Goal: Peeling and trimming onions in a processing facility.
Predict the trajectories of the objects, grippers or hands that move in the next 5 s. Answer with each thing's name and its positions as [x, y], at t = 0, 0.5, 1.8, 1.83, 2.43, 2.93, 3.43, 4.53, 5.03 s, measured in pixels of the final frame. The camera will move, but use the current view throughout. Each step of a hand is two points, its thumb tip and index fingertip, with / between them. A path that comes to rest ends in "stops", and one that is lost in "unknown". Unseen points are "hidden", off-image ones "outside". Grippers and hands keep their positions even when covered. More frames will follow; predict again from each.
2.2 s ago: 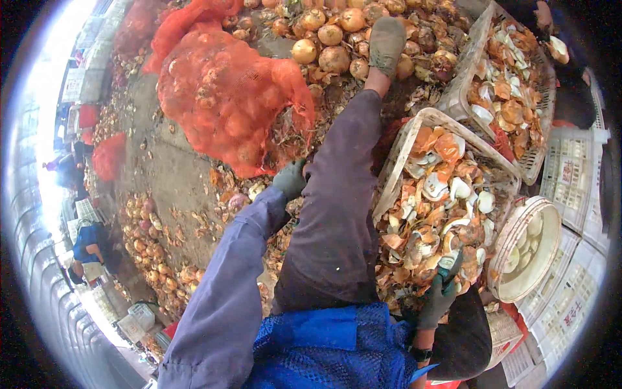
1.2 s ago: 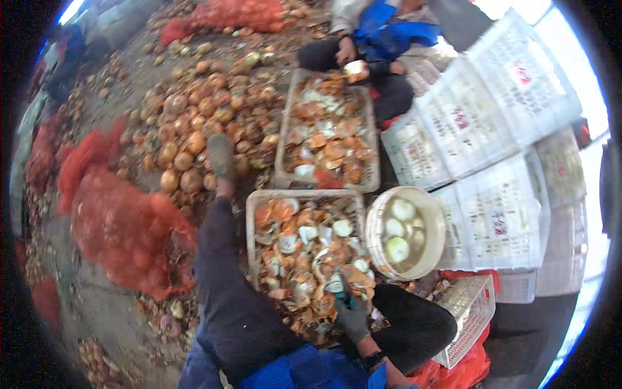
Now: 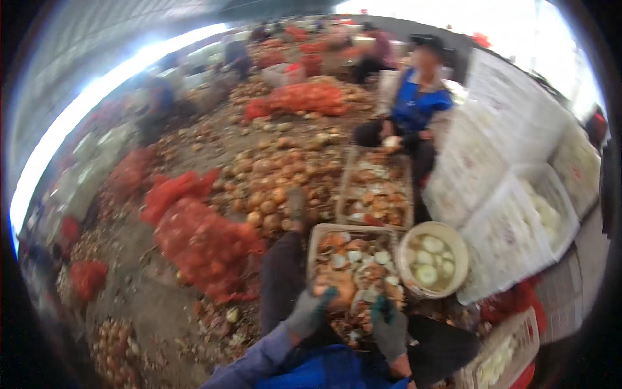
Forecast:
large brown onion: [334, 289] [363, 306] [364, 316] [362, 318] [357, 317] [349, 302] [349, 308] stops
curved paring knife: hidden hidden [388, 300] [385, 301] [379, 303] [369, 312] hidden [378, 311] [366, 318]
left hand: [335, 289]/[336, 283] [360, 305]/[353, 289] [361, 316]/[353, 298] [363, 317]/[358, 301] [350, 311]/[359, 309] [346, 296]/[349, 290] [347, 302]/[349, 294] [340, 298]/[356, 297] [347, 301]/[353, 294]
right hand: [376, 311]/[380, 302] [384, 305]/[385, 299] [390, 311]/[377, 306] [388, 312]/[375, 307] [375, 312]/[370, 318] [369, 320]/[374, 305] [361, 326]/[370, 304] [376, 324]/[384, 307] [365, 329]/[377, 307]

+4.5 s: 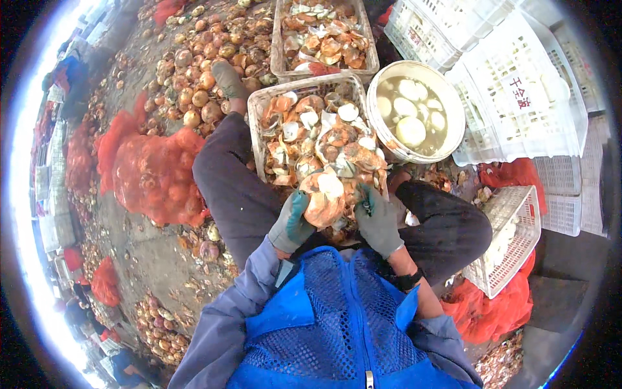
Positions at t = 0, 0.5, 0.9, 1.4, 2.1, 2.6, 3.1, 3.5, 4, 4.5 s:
large brown onion: [323, 198] [324, 195] [326, 195] [329, 200] [324, 198] [345, 191] [343, 188] [325, 194] [318, 190] [317, 192]
curved paring knife: [359, 190] [345, 206] [342, 203] [346, 195] [364, 186] [370, 181] [376, 175] [366, 177] [367, 194] [353, 204]
left hand: [302, 186]/[325, 177] [311, 190]/[321, 172] [324, 193]/[323, 174] [323, 194]/[329, 180] [298, 186]/[323, 176] [337, 203]/[331, 165] [346, 203]/[341, 180] [314, 183]/[331, 177] [312, 184]/[311, 165] [320, 188]/[303, 165]
right hand: [360, 207]/[365, 182] [346, 221]/[355, 187] [346, 221]/[355, 189] [349, 214]/[356, 181] [357, 204]/[357, 197] [357, 204]/[351, 185] [367, 190]/[363, 184] [354, 195]/[355, 184] [370, 214]/[370, 203] [362, 229]/[363, 217]

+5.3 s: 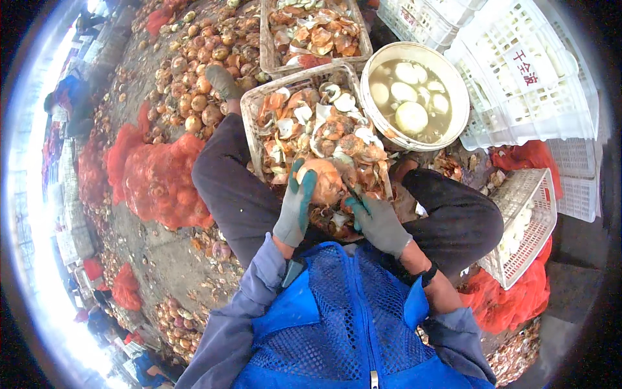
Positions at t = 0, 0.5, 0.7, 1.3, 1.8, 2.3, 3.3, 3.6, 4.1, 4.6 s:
large brown onion: [320, 182] [336, 170] [331, 169] [295, 157] [299, 153] [319, 173] [316, 179] [321, 180] [327, 183] [333, 191]
curved paring knife: [350, 190] hidden hidden hidden hidden hidden [342, 187] [344, 169] [373, 162] [361, 176]
left hand: [311, 174]/[308, 162] [354, 189]/[319, 149] [348, 186]/[316, 146] [314, 165]/[278, 140] [302, 148]/[289, 148] [334, 194]/[293, 141] [309, 177]/[316, 163] [325, 182]/[314, 163] [331, 188]/[320, 160] [315, 173]/[341, 171]
right hand: [355, 209]/[353, 202] [368, 220]/[365, 206] [360, 208]/[360, 191] [347, 188]/[349, 170] [343, 181]/[341, 165] [362, 199]/[365, 195] [348, 207]/[347, 195] [345, 194]/[348, 180] [364, 169]/[354, 181] [356, 191]/[357, 199]

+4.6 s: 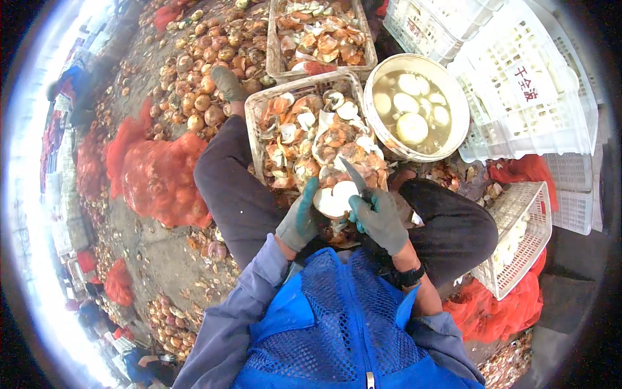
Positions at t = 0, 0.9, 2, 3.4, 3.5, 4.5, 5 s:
large brown onion: [332, 197] [334, 196] [337, 198] [335, 200] [337, 199] [322, 183] [320, 183]
curved paring knife: [361, 185] [359, 181] [363, 194] [361, 204] [362, 201] [346, 193] [360, 196]
left hand: [315, 179]/[341, 179] [310, 184]/[329, 172] [333, 197]/[330, 169] [335, 197]/[331, 174] [333, 192]/[333, 173] [304, 175]/[325, 167] [316, 182]/[312, 162]
right hand: [355, 199]/[356, 207] [361, 203]/[361, 184] [368, 226]/[366, 210] [362, 233]/[364, 225] [359, 229]/[361, 222] [348, 225]/[349, 206] [367, 224]/[369, 215]

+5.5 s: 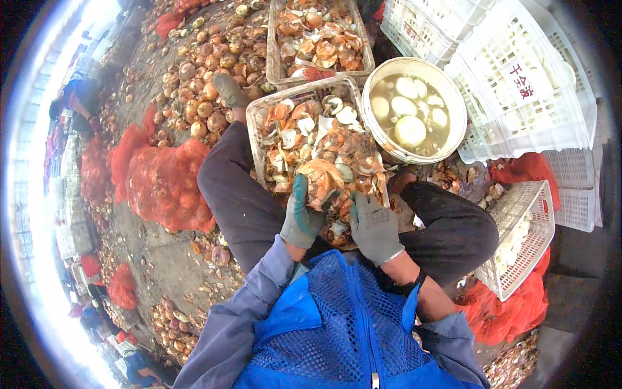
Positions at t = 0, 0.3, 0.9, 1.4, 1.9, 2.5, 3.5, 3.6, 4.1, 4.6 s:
large brown onion: [319, 184] [316, 180] [319, 180] [322, 186] [333, 195] [333, 189] stops
curved paring knife: [359, 197] [358, 196] [357, 194] [366, 182] [355, 181] [370, 176] [355, 180] [365, 177] [361, 178] [355, 178]
left hand: [297, 178]/[316, 170] [308, 174]/[309, 167] [326, 181]/[308, 164] [312, 184]/[319, 173] [330, 195]/[330, 175] [322, 186]/[332, 175] [306, 180]/[331, 174] [304, 182]/[330, 174] [308, 179]/[335, 175] [310, 181]/[334, 174]
right hand: [353, 213]/[358, 197] [353, 211]/[360, 192] [362, 207]/[367, 199] [363, 209]/[360, 204] [358, 206]/[360, 193] [365, 196]/[359, 185] [350, 202]/[348, 187] [360, 203]/[359, 190] [354, 201]/[361, 172] [357, 197]/[350, 188]

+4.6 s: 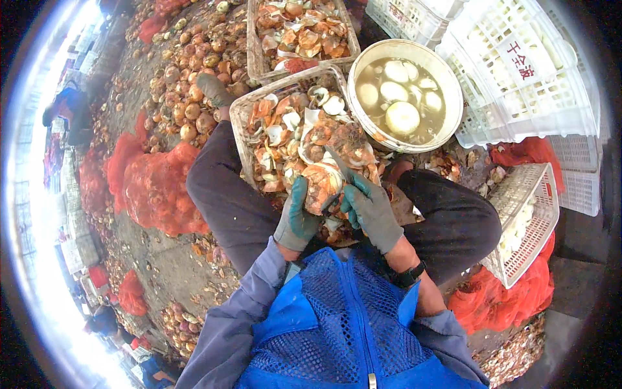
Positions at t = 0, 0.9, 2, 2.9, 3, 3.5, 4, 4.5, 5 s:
large brown onion: [322, 187] [336, 205] [333, 207] [317, 195] [317, 195] [319, 207] [343, 203] [337, 218] [328, 203]
curved paring knife: [345, 172] [368, 168] [373, 167] [321, 196] [327, 195] [367, 173] [383, 167] [385, 169] [377, 178]
left hand: [297, 179]/[323, 170] [309, 192]/[337, 179] [310, 203]/[340, 181] [293, 185]/[327, 174] [291, 185]/[322, 172] [288, 198]/[328, 181] [326, 195]/[334, 177] [311, 214]/[335, 184] [300, 200]/[322, 173]
right hand: [348, 193]/[340, 183] [360, 182]/[357, 189] [365, 181]/[363, 188] [332, 217]/[332, 182] [333, 215]/[334, 183] [362, 192]/[366, 182] [364, 186]/[365, 186] [369, 183]/[365, 185] [370, 198]/[372, 187]

